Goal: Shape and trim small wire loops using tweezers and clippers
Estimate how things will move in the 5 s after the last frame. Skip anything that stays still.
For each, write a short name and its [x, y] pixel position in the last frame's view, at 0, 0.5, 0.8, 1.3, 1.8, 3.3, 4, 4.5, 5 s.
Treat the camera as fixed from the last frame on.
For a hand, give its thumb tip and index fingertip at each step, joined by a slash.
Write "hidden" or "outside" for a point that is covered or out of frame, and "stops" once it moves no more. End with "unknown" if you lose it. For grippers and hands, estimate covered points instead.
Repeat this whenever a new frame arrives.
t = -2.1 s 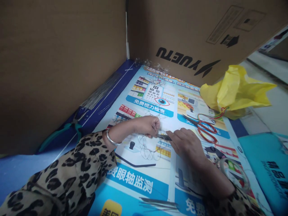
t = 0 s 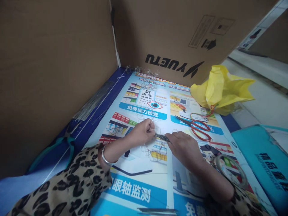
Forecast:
small dark needle-nose pliers: [163, 138] [163, 136] [163, 136] [163, 136] [166, 139] [163, 139] [171, 133] [170, 135] [170, 135]
thin looped wire frame: [154, 145] [156, 144] [155, 145] [155, 145] [156, 146] [156, 148] [156, 137] stops
left hand: [153, 134]/[153, 130] [154, 134]/[153, 128] [154, 133]/[153, 129] [154, 134]/[153, 129] [156, 135]/[154, 130] [156, 136]/[155, 132] [154, 128]/[150, 124] [154, 128]/[150, 124] [154, 130]/[152, 124]
right hand: [169, 140]/[166, 138] [169, 137]/[165, 132] [169, 137]/[165, 132] [170, 136]/[165, 132] [167, 141]/[162, 138] [173, 138]/[167, 136] [173, 134]/[170, 131] [177, 135]/[173, 131] [174, 137]/[170, 133]

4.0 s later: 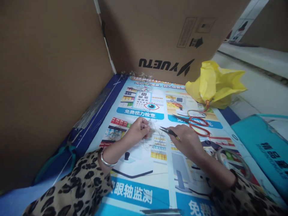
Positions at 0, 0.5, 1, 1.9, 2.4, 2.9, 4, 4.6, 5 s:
small dark needle-nose pliers: [169, 132] [168, 134] [169, 134] [171, 135] [170, 137] [169, 137] [165, 136] stops
thin looped wire frame: [153, 137] [154, 137] [155, 138] [157, 138] [157, 139] [158, 142] [156, 144] [157, 146] [157, 147]
left hand: [151, 129]/[147, 125] [151, 128]/[147, 125] [151, 131]/[149, 125] [149, 130]/[150, 125] [150, 131]/[152, 126] [154, 133]/[157, 126] [155, 135]/[155, 137] [154, 135]/[154, 137] [152, 135]/[153, 137]
right hand: [171, 133]/[168, 130] [175, 133]/[171, 129] [172, 136]/[169, 132] [172, 136]/[168, 132] [171, 138]/[167, 133] [170, 137]/[165, 135] [163, 140]/[165, 139] [165, 138]/[166, 142] [164, 139]/[167, 143]

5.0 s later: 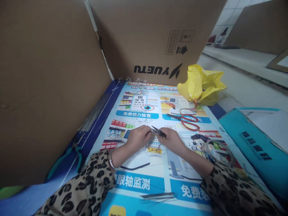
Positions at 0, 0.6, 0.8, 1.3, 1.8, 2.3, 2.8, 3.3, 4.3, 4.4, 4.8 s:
left hand: [148, 132]/[149, 134] [152, 134]/[151, 136] [151, 134]/[152, 136] [151, 135]/[148, 140] [151, 134]/[148, 139] [153, 136]/[153, 138] [150, 130]/[150, 132] [149, 128]/[149, 131] [150, 130]/[149, 132] [150, 130]/[150, 132] [151, 132]/[151, 134]
right hand: [159, 136]/[162, 138] [160, 135]/[162, 137] [160, 135]/[162, 137] [160, 136]/[160, 136] [160, 136]/[159, 136] [159, 135]/[159, 135] [157, 134]/[160, 137] [164, 133]/[163, 131] [158, 134]/[162, 141] [157, 136]/[160, 141] [158, 137]/[158, 139]

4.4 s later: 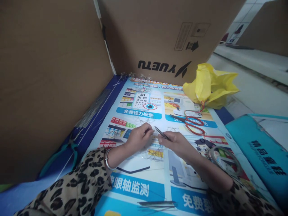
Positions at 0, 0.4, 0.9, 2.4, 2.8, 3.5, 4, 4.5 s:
right hand: [159, 138]/[162, 144] [161, 140]/[160, 142] [160, 137]/[163, 140] [162, 139]/[166, 139] stops

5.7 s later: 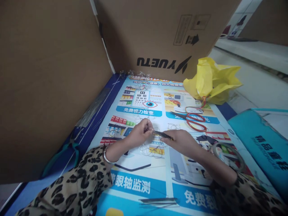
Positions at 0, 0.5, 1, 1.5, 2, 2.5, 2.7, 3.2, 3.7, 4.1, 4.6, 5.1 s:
small dark needle-nose pliers: [164, 135] [168, 135] [164, 133] [162, 134] [162, 135] [166, 129] [166, 129] [166, 130] [167, 131] [164, 136] [194, 101] [215, 144]
left hand: [151, 131]/[151, 129] [153, 131]/[152, 128] [154, 131]/[153, 129] [152, 132]/[153, 130] [151, 132]/[153, 131] [149, 129]/[150, 130] [148, 129]/[148, 132] [146, 126]/[147, 128] [143, 127]/[146, 127] [144, 131]/[146, 131] [147, 136]/[148, 134] [148, 139]/[151, 137]
right hand: [163, 138]/[167, 141] [170, 137]/[168, 133] [172, 135]/[171, 135] [167, 136]/[168, 135] [164, 138]/[168, 137] [165, 132]/[165, 128] [165, 132]/[164, 127] [164, 133]/[163, 127] [164, 134]/[164, 131] [164, 138]/[161, 135] [189, 106]/[181, 112] [221, 156]/[215, 152]

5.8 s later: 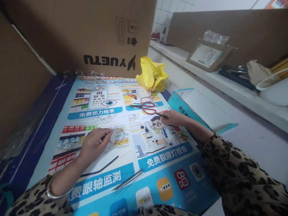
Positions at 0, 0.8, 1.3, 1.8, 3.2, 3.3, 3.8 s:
small dark needle-nose pliers: [162, 116] [159, 129] [166, 115] [166, 116] [123, 160] [122, 160] [131, 144]
thin looped wire frame: [119, 136] [119, 136] [118, 136] [119, 136] [112, 139] [111, 138] [110, 141]
left hand: [111, 136]/[112, 133] [111, 136]/[112, 133] [110, 135]/[112, 132] [111, 136]/[113, 133] [102, 128]/[104, 128] [101, 127]/[104, 127] [107, 130]/[109, 130]
right hand: [162, 119]/[165, 122] [164, 130]/[165, 131] [165, 123]/[168, 127] [166, 121]/[167, 124] [130, 152]/[131, 155] [129, 153]/[131, 156] [139, 144]/[139, 145]

